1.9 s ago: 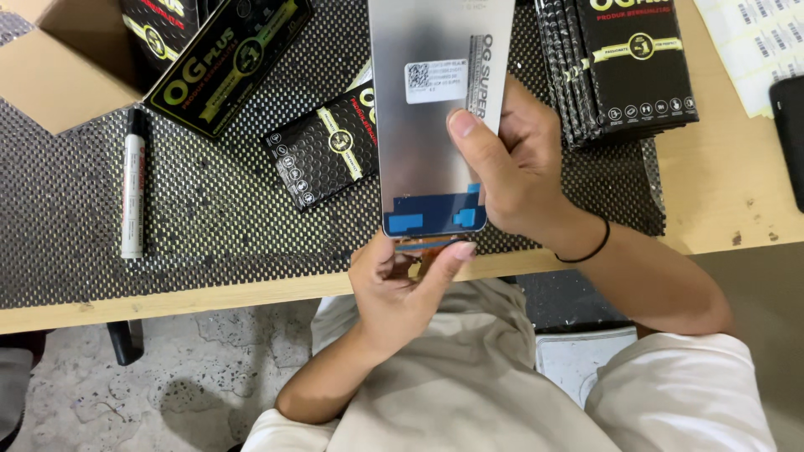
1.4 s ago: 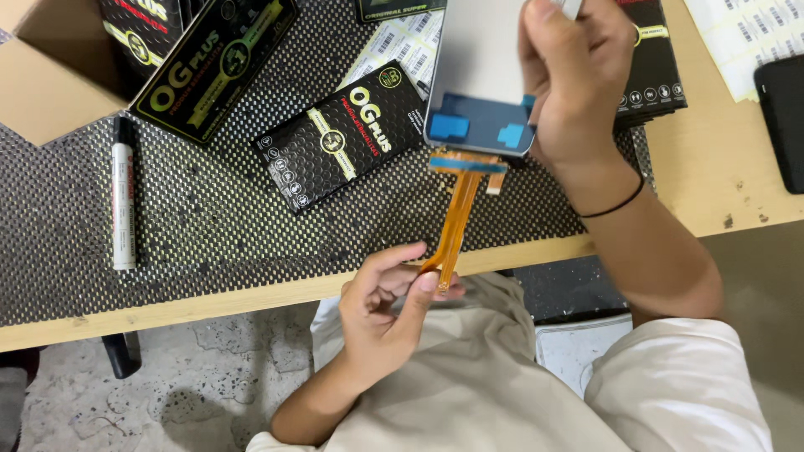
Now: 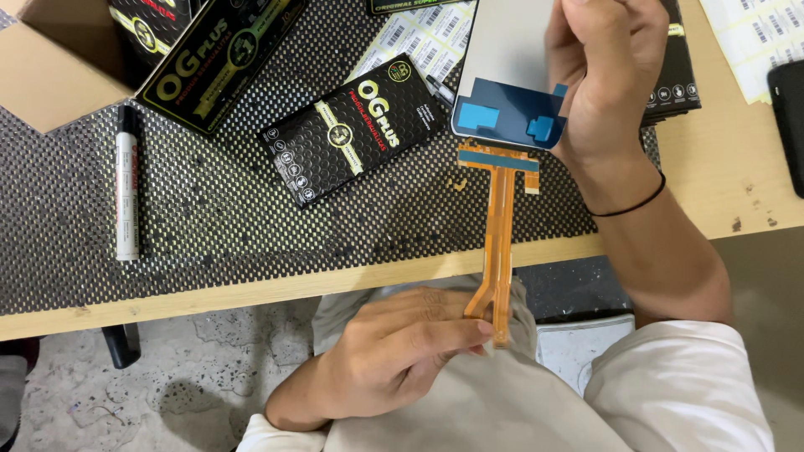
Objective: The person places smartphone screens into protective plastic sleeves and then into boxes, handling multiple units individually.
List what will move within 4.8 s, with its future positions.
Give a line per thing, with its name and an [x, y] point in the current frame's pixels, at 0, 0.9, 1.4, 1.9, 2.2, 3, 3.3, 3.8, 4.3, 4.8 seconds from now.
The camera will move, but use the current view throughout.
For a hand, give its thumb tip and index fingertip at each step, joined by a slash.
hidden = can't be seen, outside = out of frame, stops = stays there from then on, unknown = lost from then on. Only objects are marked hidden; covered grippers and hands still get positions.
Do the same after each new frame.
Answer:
phone screen with orange flex cable: [518, 31] [521, 42] [519, 41] [471, 62] [422, 90] [410, 147] [394, 197] [346, 143] [414, 143] [380, 129]
clear printed protective film: hidden hidden hidden hidden hidden hidden hidden hidden [414, 143] [449, 259]
left hand: [453, 331]/[484, 333] [461, 331]/[465, 328] [479, 373]/[467, 330] [495, 427]/[471, 378] [445, 263]/[465, 275] [452, 267]/[459, 260] [462, 261]/[442, 230] [296, 227]/[292, 195] [424, 236]/[366, 183] [402, 223]/[359, 173]
right hand: outside/[581, 23] outside/[582, 45] [571, 3]/[576, 48] [492, 72]/[470, 64] [448, 108]/[412, 80] [442, 145]/[405, 144] [426, 175]/[406, 172] [418, 123]/[419, 14] [490, 39]/[496, 42] [514, 294]/[559, 303]

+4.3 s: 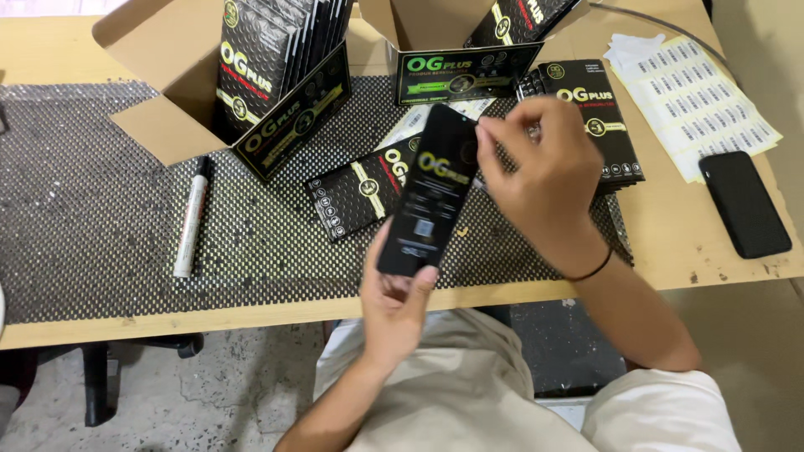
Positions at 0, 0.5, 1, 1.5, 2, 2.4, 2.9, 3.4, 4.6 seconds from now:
phone screen with orange flex cable: [431, 191] [404, 182] [441, 183] [443, 187] [452, 197] [446, 197] [440, 197] [440, 205] [472, 245]
clear printed protective film: [431, 191] [454, 287] [508, 273] [503, 272] [495, 281] [505, 287] [490, 298] [495, 295] [487, 232]
left hand: [434, 267]/[390, 221] [418, 253]/[384, 215] [442, 268]/[391, 206] [438, 278]/[406, 226] [433, 284]/[408, 238] [431, 282]/[406, 235] [428, 286]/[404, 241] [428, 284]/[403, 238] [403, 219]/[439, 215]
right hand: [487, 124]/[491, 126] [508, 319]/[545, 323] [586, 215]/[574, 223] [563, 230]/[560, 233] [554, 235]/[548, 239] [572, 255]/[566, 252] [565, 286]/[563, 277] [570, 269]/[565, 256] [594, 180]/[584, 188]

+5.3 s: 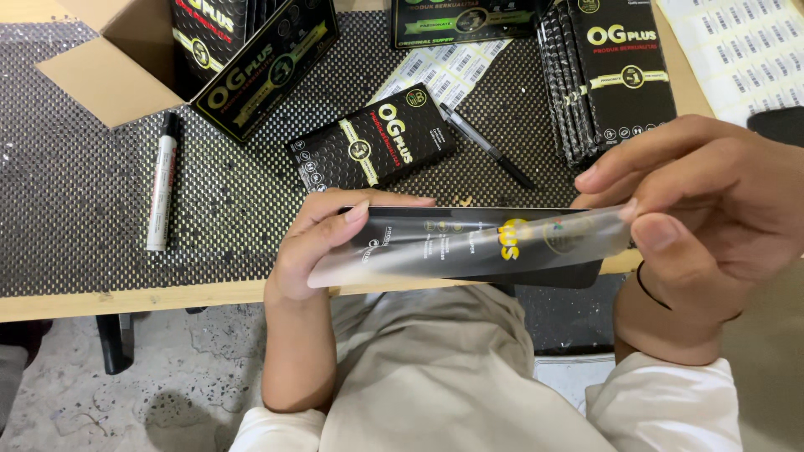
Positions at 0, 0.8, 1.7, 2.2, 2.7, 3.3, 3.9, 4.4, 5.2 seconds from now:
phone screen with orange flex cable: [471, 246] [452, 167] [443, 165] [442, 158] [441, 202] [456, 144] [444, 148] [480, 106] [620, 9]
black OG Plus screen package: [372, 142] [372, 142] [372, 142] [372, 142] [372, 142] [372, 142] [372, 142] [372, 142] [399, 113]
clear printed protective film: [475, 245] [452, 167] [443, 165] [442, 158] [441, 202] [456, 144] [444, 148] [480, 106] [620, 9]
left hand: [367, 212]/[422, 204] [379, 213]/[407, 184] [379, 215]/[404, 182] [385, 223]/[397, 184] [404, 221]/[414, 239] [406, 217]/[414, 223] [416, 220]/[403, 217] [458, 260]/[382, 174] [458, 154]/[417, 48]
right hand: [644, 214]/[633, 205] [646, 100]/[636, 127] [490, 125]/[486, 103] [459, 117]/[444, 92] [456, 161]/[442, 159] [501, 103]/[489, 86] [486, 110]/[482, 84] [536, 85]/[542, 61] [708, 3]/outside

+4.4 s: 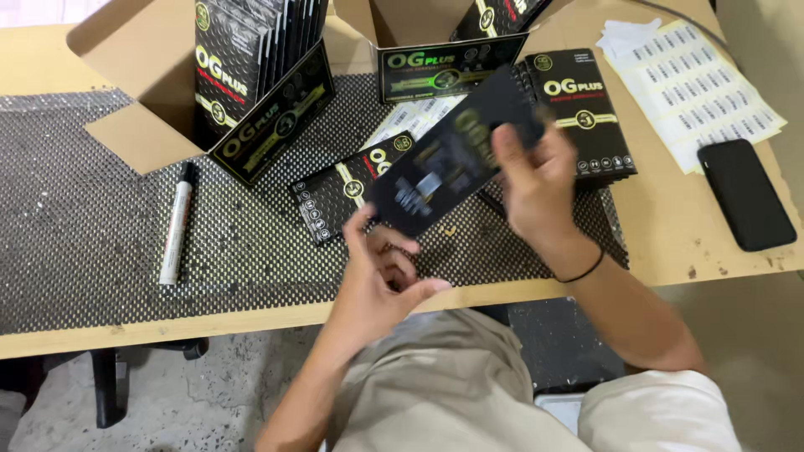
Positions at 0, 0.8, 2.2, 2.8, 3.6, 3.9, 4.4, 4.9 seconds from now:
phone screen with orange flex cable: [455, 151] [559, 73] hidden hidden hidden hidden hidden hidden
phone screen with orange flex cable: hidden hidden hidden hidden hidden hidden [554, 54] [454, 166]
black OG Plus screen package: [349, 187] [385, 158] outside [490, 9] stops
black OG Plus screen package: [584, 113] [584, 113] [584, 113] [619, 85] [386, 155] [382, 155] [387, 151] [366, 170]
clear printed protective film: [455, 151] [559, 73] hidden hidden hidden hidden hidden hidden
left hand: [443, 284]/[373, 210] [438, 191]/[398, 106] [424, 169]/[396, 117] [427, 170]/[400, 118] [402, 202]/[399, 101] [392, 196]/[407, 106] [430, 213]/[391, 99] [401, 216]/[407, 216]
right hand: [499, 132]/[503, 113] [623, 67]/[665, 45] outside [609, 36]/[624, 45] [456, 116]/[439, 127] [448, 145]/[441, 139] [646, 20]/[614, 33] [508, 153]/[495, 158]

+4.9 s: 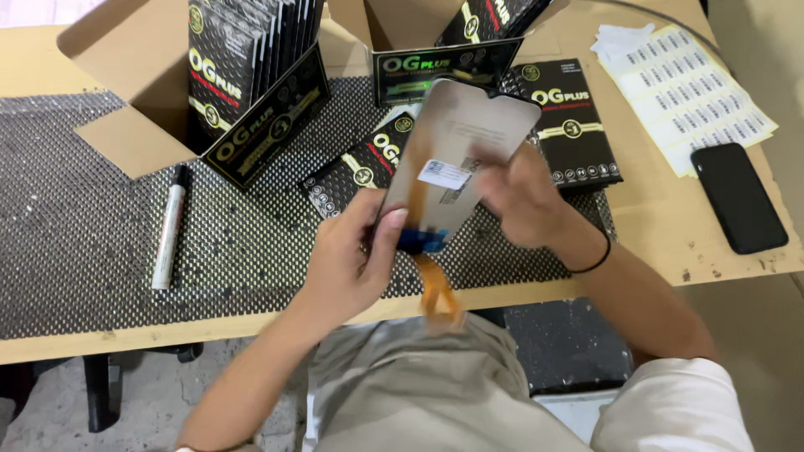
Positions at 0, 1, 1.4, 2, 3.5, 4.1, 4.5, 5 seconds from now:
phone screen with orange flex cable: [452, 169] [451, 193] [447, 194] [451, 182] [446, 179] [476, 157] [507, 128] [493, 131]
left hand: [398, 220]/[405, 220] [430, 309]/[426, 344] [431, 309]/[416, 340] [427, 297]/[419, 294] [434, 293]/[429, 293] [431, 302]/[450, 287] [417, 316]/[425, 284] [435, 345]/[445, 343]
right hand: [506, 156]/[493, 161] [469, 183]/[450, 163] [465, 184]/[452, 188] [466, 177]/[449, 169] [462, 179]/[451, 180] [493, 154]/[494, 174] [539, 111]/[535, 125] [527, 110]/[513, 109]

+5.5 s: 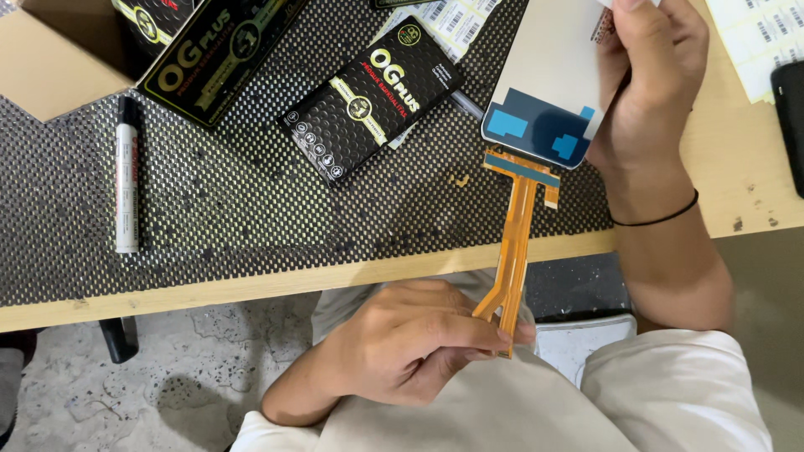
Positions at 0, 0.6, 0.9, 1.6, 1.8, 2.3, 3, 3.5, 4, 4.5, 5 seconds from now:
phone screen with orange flex cable: [565, 44] [564, 47] [567, 46] [517, 72] [483, 96] [456, 145] [440, 189] [379, 122] [421, 125] [423, 129] [451, 155]
clear printed protective film: hidden hidden hidden hidden hidden hidden hidden [379, 122] [415, 149] [502, 241] [477, 257]
left hand: [483, 341]/[500, 341] [495, 357]/[496, 342] [480, 329]/[491, 339] [439, 363]/[436, 337] [472, 378]/[446, 350] [496, 290]/[487, 296] [463, 250]/[472, 219] [331, 194]/[314, 165] [406, 210]/[378, 167] [413, 246]/[363, 163] [414, 264]/[380, 196]
right hand: outside/[627, 51] outside/[626, 45] outside/[634, 48] [558, 54]/[535, 41] [504, 101]/[489, 93] [490, 159]/[456, 140] [437, 150]/[473, 182] [489, 73]/[487, 22] [432, 192]/[436, 189] [601, 197]/[598, 202] [567, 203]/[564, 204]

